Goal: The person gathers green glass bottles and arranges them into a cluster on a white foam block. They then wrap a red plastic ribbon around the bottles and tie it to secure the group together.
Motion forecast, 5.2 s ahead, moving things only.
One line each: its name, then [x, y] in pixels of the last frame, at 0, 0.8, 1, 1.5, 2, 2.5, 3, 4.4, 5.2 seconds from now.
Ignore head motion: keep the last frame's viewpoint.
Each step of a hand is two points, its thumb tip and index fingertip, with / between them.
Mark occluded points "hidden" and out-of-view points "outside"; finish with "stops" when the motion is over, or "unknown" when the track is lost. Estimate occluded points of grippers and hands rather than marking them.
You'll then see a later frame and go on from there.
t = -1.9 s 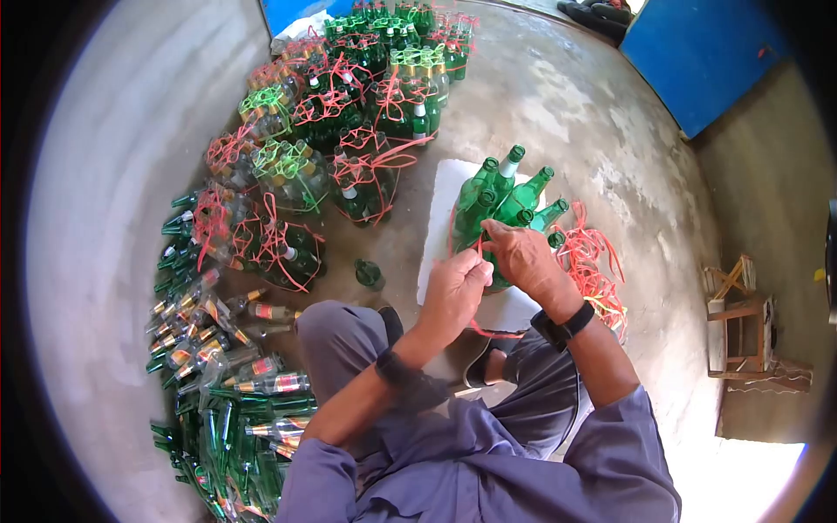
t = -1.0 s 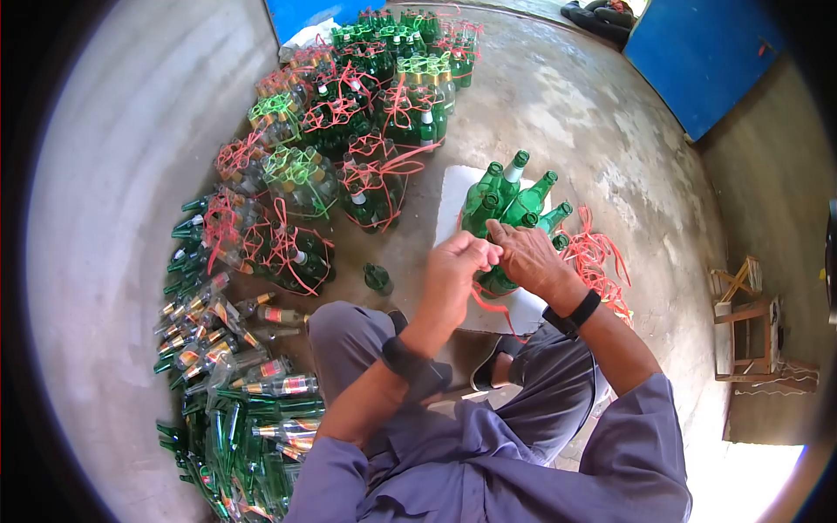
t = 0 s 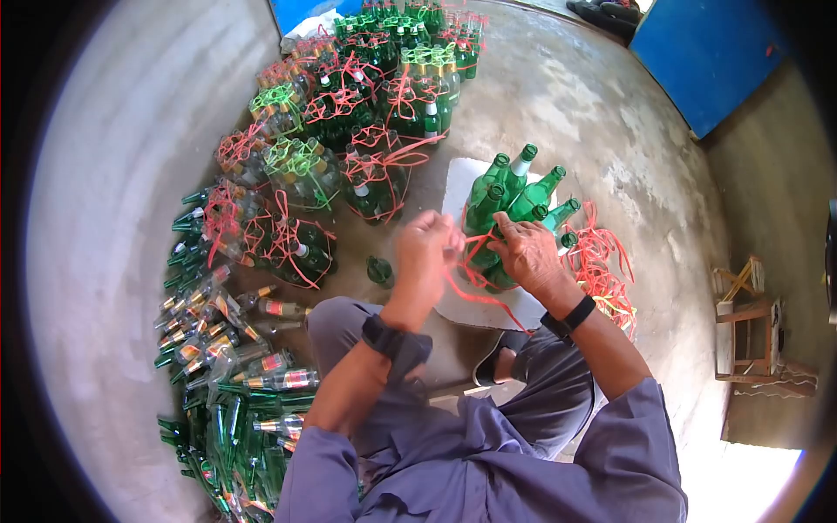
red plastic ribbon: [473, 248] [481, 248] [481, 244] [481, 248] [473, 273] [453, 256] [407, 229] [550, 259] [537, 265]
left hand: [448, 214]/[446, 234] [474, 252]/[464, 253] [477, 253]/[462, 256] [485, 258]/[474, 262] [473, 252]/[475, 252] [415, 283]/[409, 282] [255, 231]/[251, 230] [553, 137]/[552, 137] [544, 151]/[540, 149]
right hand: [495, 245]/[499, 214] [493, 250]/[496, 217] [493, 249]/[493, 217] [494, 245]/[490, 212] [487, 265]/[476, 235] [487, 247]/[487, 240] [490, 243]/[491, 238] [597, 242]/[579, 247] [592, 241]/[579, 244]

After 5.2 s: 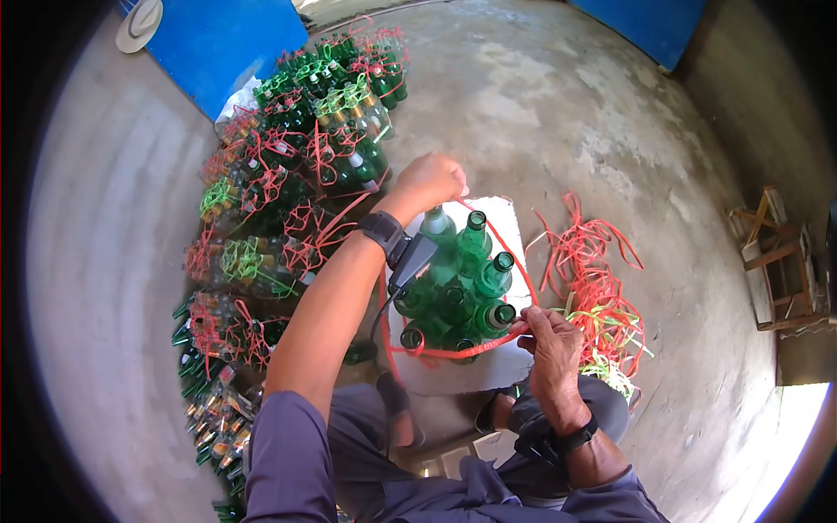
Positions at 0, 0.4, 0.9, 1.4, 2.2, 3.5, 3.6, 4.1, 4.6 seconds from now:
red plastic ribbon: [473, 350] [470, 351] [455, 350] [452, 336] [445, 344] stops
left hand: [460, 189]/[455, 186] [446, 189]/[438, 197] [398, 234]/[398, 238] [381, 269]/[386, 274] [383, 289]/[389, 291] [384, 305]/[392, 309] [389, 309]/[397, 312] [392, 310]/[396, 319] [392, 312]/[396, 323]
right hand: [537, 308]/[521, 314] [526, 309]/[516, 317] [516, 312]/[506, 312] [512, 313]/[511, 306] [504, 339]/[494, 339] [477, 366]/[476, 361] [468, 374]/[470, 365] [451, 369]/[455, 353] [450, 365]/[455, 343]

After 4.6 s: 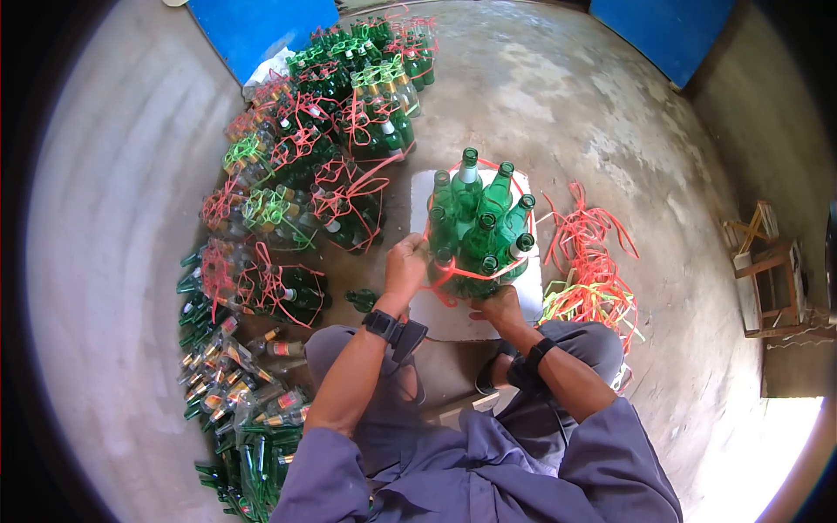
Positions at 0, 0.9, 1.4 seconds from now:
right hand: [468, 301]/[473, 284] [458, 319]/[461, 318] [434, 300]/[440, 303]

